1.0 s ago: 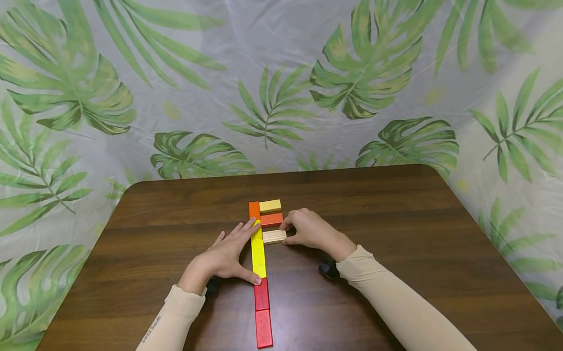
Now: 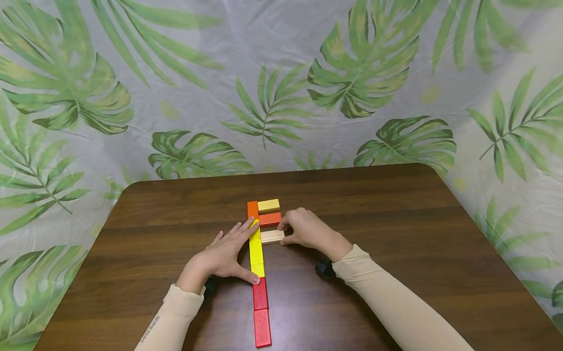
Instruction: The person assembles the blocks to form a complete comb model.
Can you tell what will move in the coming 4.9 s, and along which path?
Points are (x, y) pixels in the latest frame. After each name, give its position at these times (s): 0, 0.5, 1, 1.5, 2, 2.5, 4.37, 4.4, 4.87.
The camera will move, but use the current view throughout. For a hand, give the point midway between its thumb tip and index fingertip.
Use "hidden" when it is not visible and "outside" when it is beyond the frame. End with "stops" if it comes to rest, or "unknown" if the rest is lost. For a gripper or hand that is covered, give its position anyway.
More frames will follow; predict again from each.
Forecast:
right hand: (286, 237) (286, 237) (289, 234) (300, 232) (310, 230) (323, 229) (339, 235) (339, 235) (330, 233)

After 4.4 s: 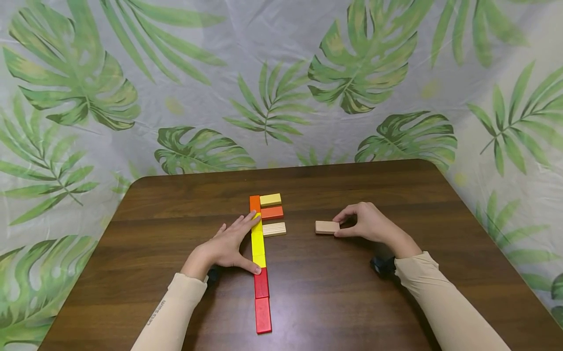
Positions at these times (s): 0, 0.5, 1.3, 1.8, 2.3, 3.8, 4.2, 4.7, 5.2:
plain tan wooden block: (327, 227) (318, 226) (298, 231) (298, 236) (297, 239) (280, 246) stops
right hand: (339, 229) (330, 227) (310, 232) (311, 236) (310, 240) (293, 246) (290, 247) (290, 242) (292, 228)

